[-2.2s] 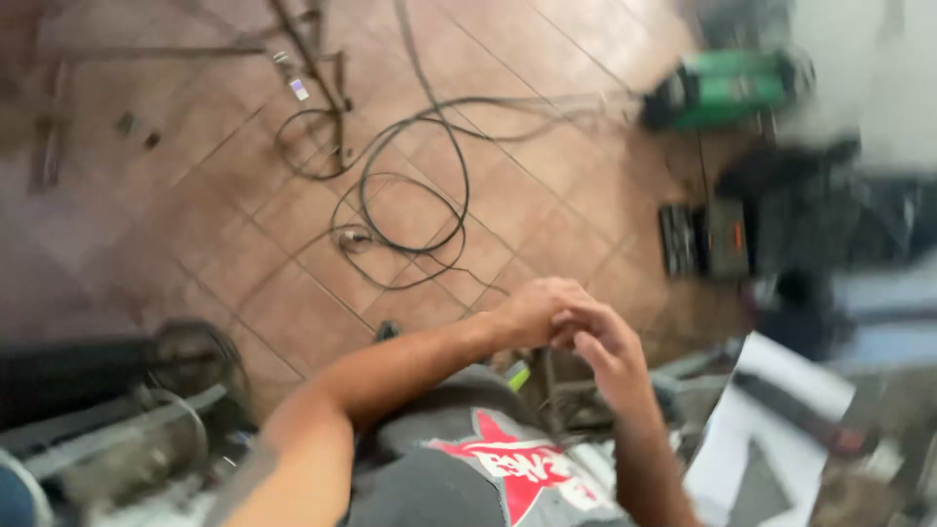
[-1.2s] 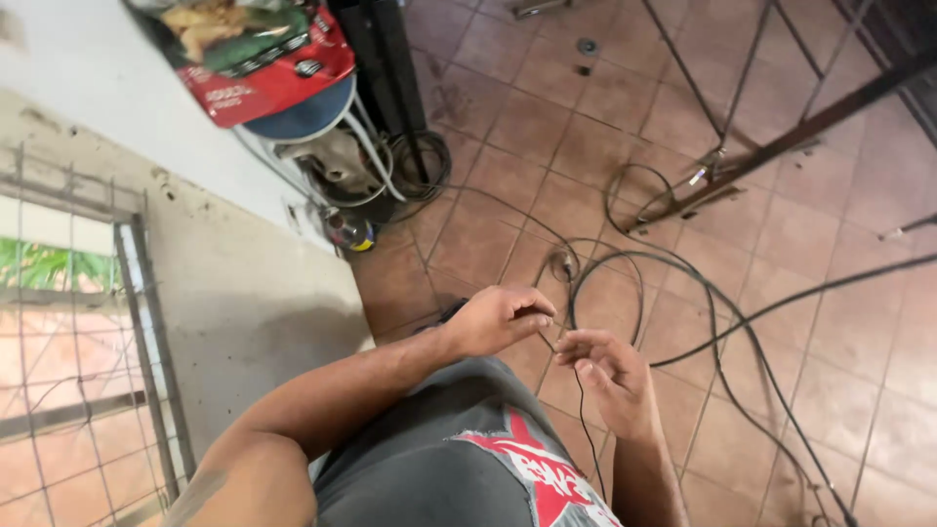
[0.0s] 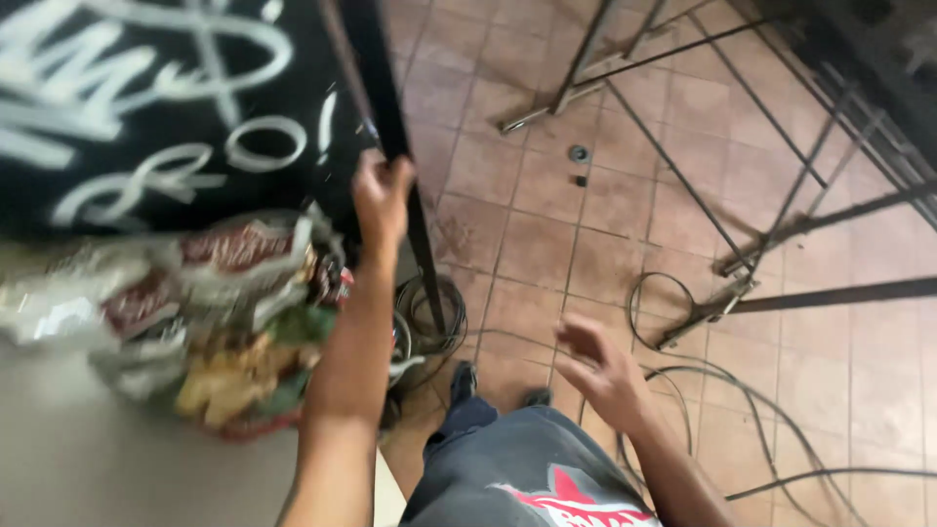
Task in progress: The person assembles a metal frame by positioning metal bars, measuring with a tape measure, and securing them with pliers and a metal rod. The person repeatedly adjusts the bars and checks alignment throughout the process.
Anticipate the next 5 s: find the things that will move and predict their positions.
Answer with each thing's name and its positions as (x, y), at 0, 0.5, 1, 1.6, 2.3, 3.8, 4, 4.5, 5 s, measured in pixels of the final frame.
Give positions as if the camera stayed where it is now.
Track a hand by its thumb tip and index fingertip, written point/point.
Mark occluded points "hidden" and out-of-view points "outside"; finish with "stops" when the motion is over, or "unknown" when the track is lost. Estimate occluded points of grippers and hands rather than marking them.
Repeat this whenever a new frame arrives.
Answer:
long dark square metal bar: (392, 139) (797, 214) (842, 100) outside (913, 53) (873, 5) (912, 16) outside outside
left hand: (408, 163)/(396, 167) (750, 258)/(769, 192) (792, 149)/(775, 133) (862, 46)/(871, 17) (805, 40)/(819, 21) (820, 14)/outside (881, 1)/outside outside outside
right hand: (559, 361)/(565, 321) (704, 225)/(724, 224) outside outside outside outside outside (924, 182)/(922, 186) outside

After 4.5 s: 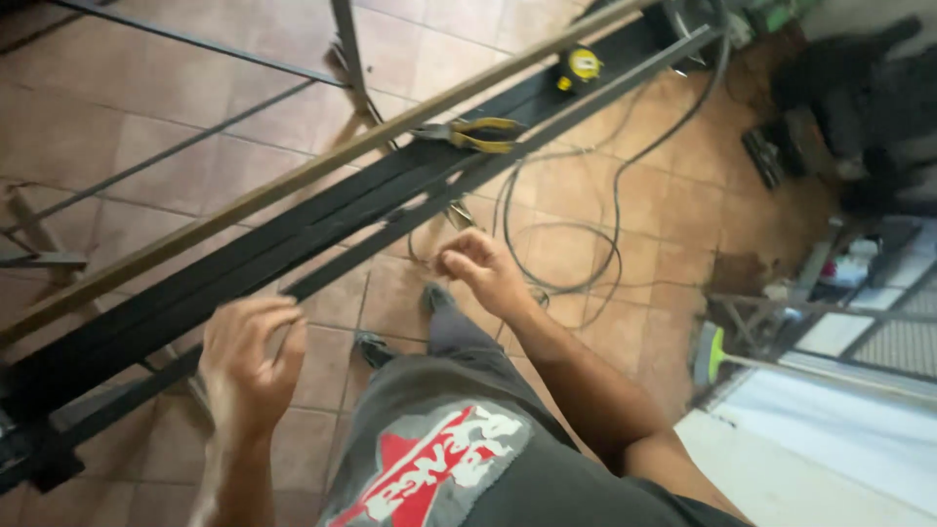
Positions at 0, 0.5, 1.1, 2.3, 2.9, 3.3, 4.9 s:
long dark square metal bar: (300, 291) (470, 177) (518, 157) (530, 153) (515, 161) (519, 160) (182, 343)
left hand: (305, 313)/(301, 315) (593, 139)/(584, 93) (599, 135)/(601, 101) (602, 138)/(600, 108) (597, 137)/(597, 108) (602, 135)/(601, 105) outside
right hand: (440, 257)/(439, 247) (670, 120)/(672, 114) (685, 78)/(696, 68) (686, 76)/(694, 67) (679, 81)/(686, 74) (681, 78)/(687, 74) unknown

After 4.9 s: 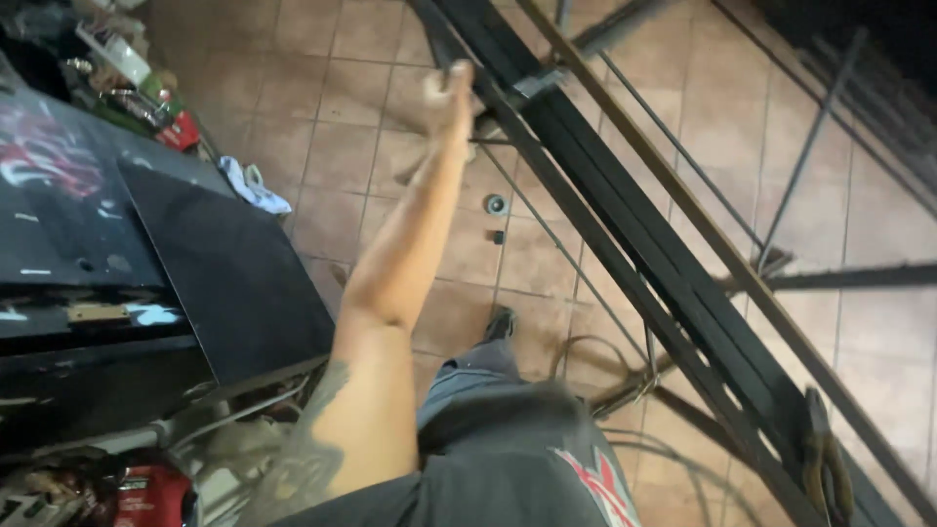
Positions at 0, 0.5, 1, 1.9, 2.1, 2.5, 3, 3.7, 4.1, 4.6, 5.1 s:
long dark square metal bar: (553, 183) (547, 176) (545, 191) (502, 121) (496, 133) (495, 125) (495, 123) (503, 137) (504, 128) (505, 129) (501, 112)
left hand: (464, 69)/(451, 75) (475, 67)/(480, 82) (466, 72)/(472, 85) (466, 82)/(474, 93) (464, 91)/(475, 105) (473, 84)/(480, 86) (474, 83)/(484, 92) (472, 104)/(481, 109) (482, 89)/(483, 100) (482, 82)/(484, 91) (481, 75)/(484, 86)

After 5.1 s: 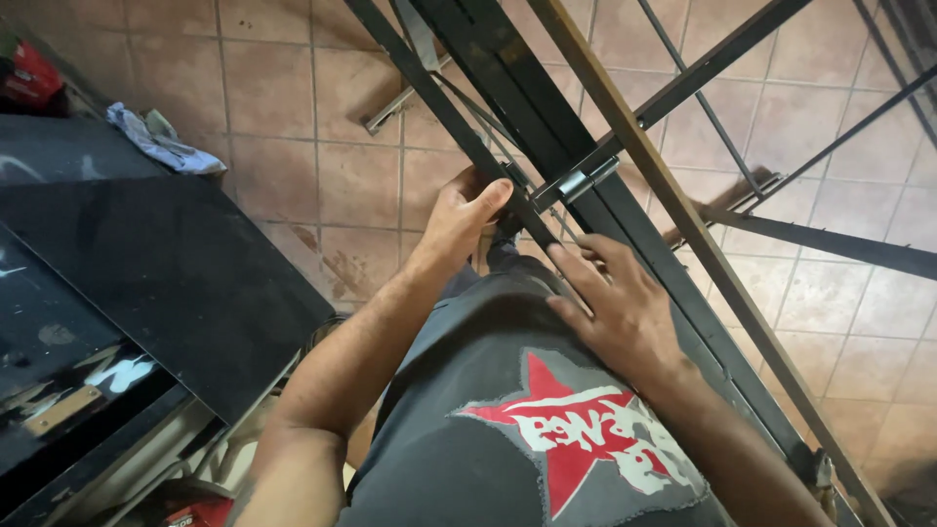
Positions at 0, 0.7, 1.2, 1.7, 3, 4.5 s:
long dark square metal bar: (545, 239) (547, 240) (561, 236) (544, 235) (518, 254) (526, 217)
left hand: (513, 177)/(509, 170) (514, 181)/(511, 173) (540, 192)/(533, 172) (523, 189)/(515, 178) (480, 192)/(484, 177) (420, 58)/(441, 88)
right hand: (550, 295)/(557, 251) (568, 311)/(578, 252) (579, 301)/(582, 250) (567, 305)/(574, 260) (543, 326)/(549, 281) (565, 305)/(586, 262)

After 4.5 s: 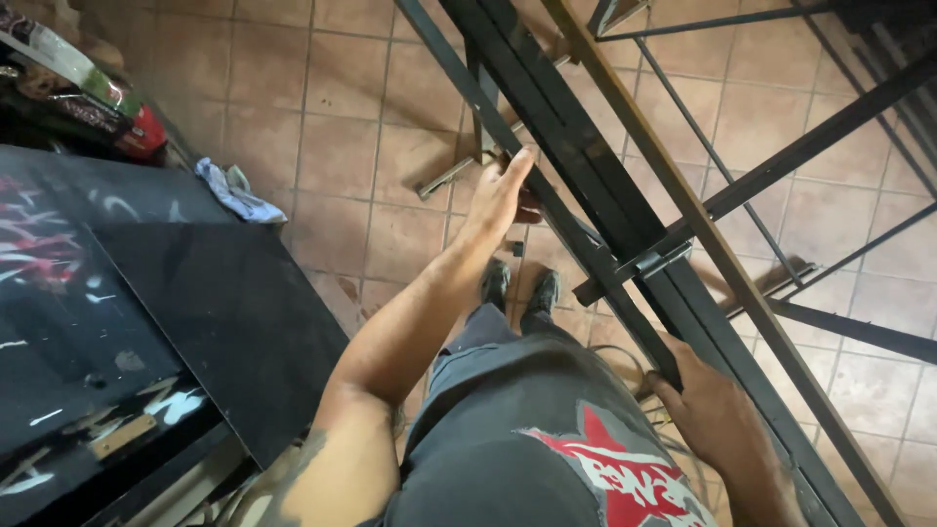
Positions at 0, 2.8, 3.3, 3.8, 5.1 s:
long dark square metal bar: (609, 287) (636, 327) (624, 312) (618, 304) (621, 292)
right hand: (645, 372)/(661, 333) (702, 462)/(736, 468) (702, 462)/(729, 466) (704, 462)/(728, 465) (737, 495)/(759, 480)

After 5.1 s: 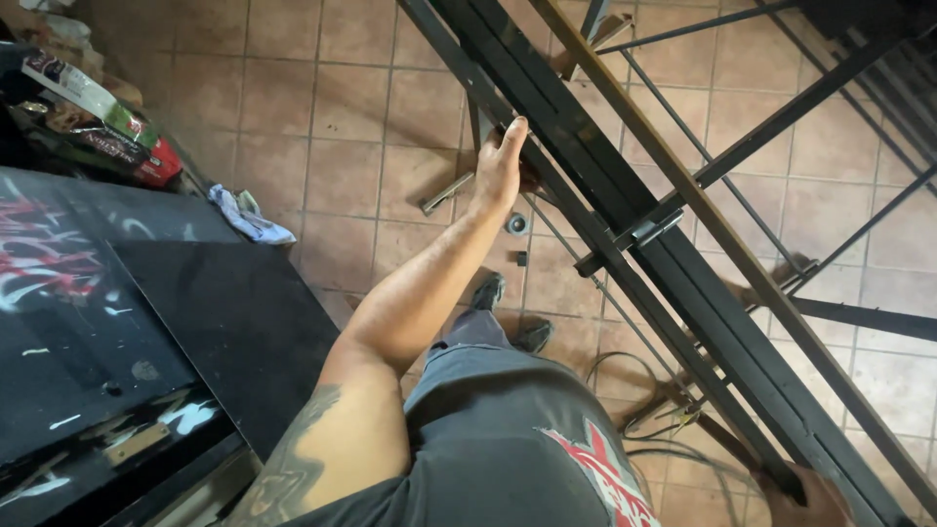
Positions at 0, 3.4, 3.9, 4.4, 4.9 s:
long dark square metal bar: (621, 272) (623, 291) (620, 290) (619, 290) (716, 367)
right hand: (757, 476)/(779, 460) (706, 435)/(739, 433) (705, 432)/(736, 436) (705, 432)/(737, 437) outside

